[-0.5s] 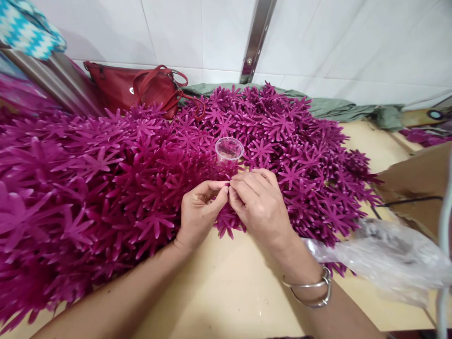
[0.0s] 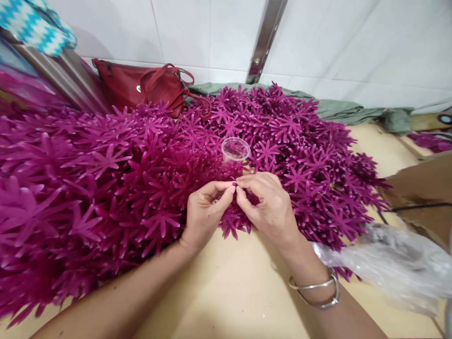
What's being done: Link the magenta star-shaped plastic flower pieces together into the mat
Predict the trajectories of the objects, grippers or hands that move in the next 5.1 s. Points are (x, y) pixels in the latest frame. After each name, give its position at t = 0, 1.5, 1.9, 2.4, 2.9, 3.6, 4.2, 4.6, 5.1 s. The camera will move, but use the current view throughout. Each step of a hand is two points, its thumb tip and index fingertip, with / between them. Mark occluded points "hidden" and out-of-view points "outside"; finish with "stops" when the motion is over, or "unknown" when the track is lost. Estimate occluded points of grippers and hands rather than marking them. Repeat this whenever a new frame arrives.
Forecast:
cluster of linked magenta plastic flowers: (234, 213) (236, 205) stops
left hand: (234, 189)/(237, 186) (235, 184)/(231, 186) (222, 176)/(216, 183) (221, 176)/(216, 182) (220, 177)/(217, 181) (236, 184)/(224, 176) (237, 187)/(224, 172) (232, 182)/(226, 170) (222, 177)/(216, 172)
right hand: (238, 188)/(235, 190) (238, 183)/(240, 185) (270, 166)/(276, 170) (255, 176)/(262, 166) (257, 169)/(257, 173) (253, 174)/(253, 179) (268, 170)/(271, 165) (237, 186)/(243, 170) (270, 175)/(260, 169)

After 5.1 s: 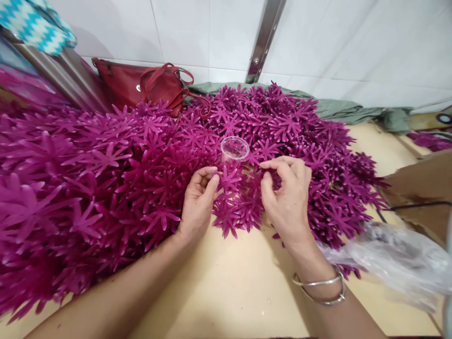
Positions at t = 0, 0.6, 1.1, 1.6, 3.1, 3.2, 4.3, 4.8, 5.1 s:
left hand: (221, 175)/(215, 171) (236, 183)/(235, 177) (228, 180)/(221, 178) (223, 176)/(221, 175) (230, 177)/(224, 177) (231, 177)/(226, 178) (237, 183)/(235, 186) stops
right hand: (269, 174)/(259, 168) (241, 180)/(240, 183) (266, 165)/(254, 160) (262, 167)/(262, 166) (249, 175)/(250, 165) (243, 178)/(244, 170) (240, 182)/(236, 182) (235, 183)/(237, 184) (241, 180)/(237, 185)

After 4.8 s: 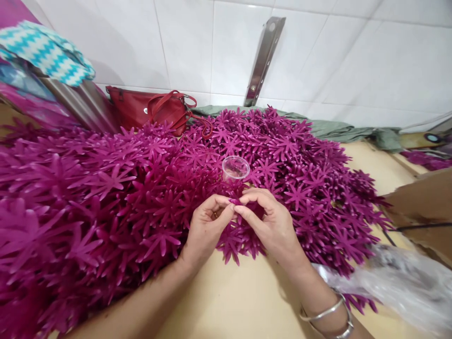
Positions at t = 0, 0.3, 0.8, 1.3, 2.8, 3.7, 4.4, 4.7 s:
left hand: (240, 204)/(233, 208) (240, 203)/(234, 206) (224, 196)/(217, 199) (217, 194)/(214, 190) (222, 192)/(218, 191) (236, 203)/(237, 204) (226, 196)/(222, 199) (235, 202)/(234, 205)
right hand: (237, 204)/(239, 205) (243, 201)/(239, 206) (267, 186)/(267, 191) (266, 185)/(260, 186) (260, 192)/(262, 189) (247, 197)/(248, 200) (253, 196)/(248, 191) (243, 200)/(240, 205)

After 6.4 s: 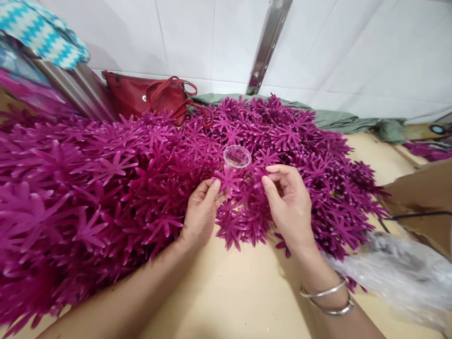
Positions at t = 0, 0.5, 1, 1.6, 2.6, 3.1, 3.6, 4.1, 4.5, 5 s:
left hand: (224, 180)/(219, 185) (237, 191)/(237, 194) (230, 184)/(227, 189) (238, 190)/(238, 192) (234, 189)/(230, 192) (223, 182)/(217, 188) (223, 183)/(217, 187) (223, 183)/(216, 188) (222, 183)/(216, 189) (214, 179)/(212, 184)
right hand: (265, 178)/(264, 174) (243, 190)/(242, 193) (260, 178)/(260, 184) (241, 190)/(244, 189) (251, 184)/(247, 192) (267, 173)/(267, 180) (249, 186)/(253, 182) (258, 178)/(254, 193) (254, 179)/(256, 193) (259, 178)/(253, 177)

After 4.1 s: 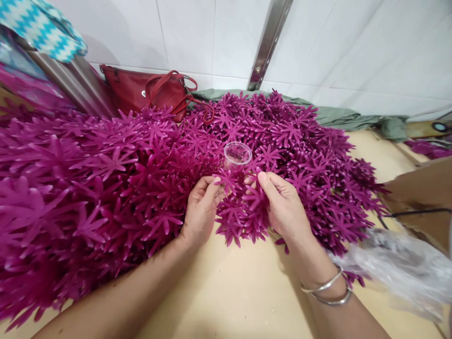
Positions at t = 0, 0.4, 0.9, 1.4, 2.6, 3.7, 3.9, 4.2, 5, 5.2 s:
cluster of linked magenta plastic flowers: (239, 205) (239, 205) (238, 205) (243, 211) (242, 217) stops
left hand: (223, 180)/(216, 184) (222, 179)/(216, 185) (214, 175)/(212, 181) (224, 180)/(221, 184) (233, 186)/(231, 187) (237, 186)/(239, 186) (243, 194)/(240, 185) (243, 192)/(241, 187) (239, 190)/(239, 193) (237, 189)/(238, 189)
right hand: (258, 174)/(255, 189) (255, 175)/(256, 189) (259, 174)/(254, 174) (264, 173)/(259, 168) (239, 189)/(243, 183) (245, 185)/(242, 189) (247, 185)/(243, 191) (247, 184)/(245, 192) (242, 186)/(240, 189) (248, 182)/(246, 183)

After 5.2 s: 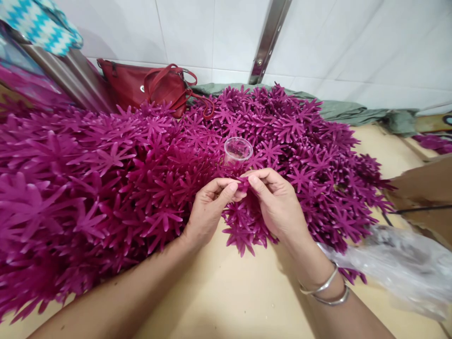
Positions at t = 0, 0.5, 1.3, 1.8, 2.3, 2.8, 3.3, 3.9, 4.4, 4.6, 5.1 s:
cluster of linked magenta plastic flowers: (243, 213) (244, 207) (244, 206) (245, 207) (245, 203) (246, 206) (246, 202) (246, 204) (247, 210) stops
left hand: (237, 185)/(239, 186) (231, 178)/(227, 182) (230, 177)/(224, 182) (230, 178)/(227, 181) (236, 180)/(226, 180) (239, 184)/(230, 183) (233, 177)/(226, 175) (239, 185)/(232, 177) (244, 190)/(242, 186) (240, 187)/(238, 188) (232, 185)/(228, 189)
right hand: (249, 178)/(246, 179) (275, 164)/(270, 167) (278, 163)/(279, 171) (256, 174)/(262, 164) (264, 172)/(261, 165) (247, 178)/(245, 182) (264, 169)/(268, 167) (249, 177)/(249, 183) (243, 180)/(248, 196) (248, 176)/(253, 193) (244, 187)/(251, 200)

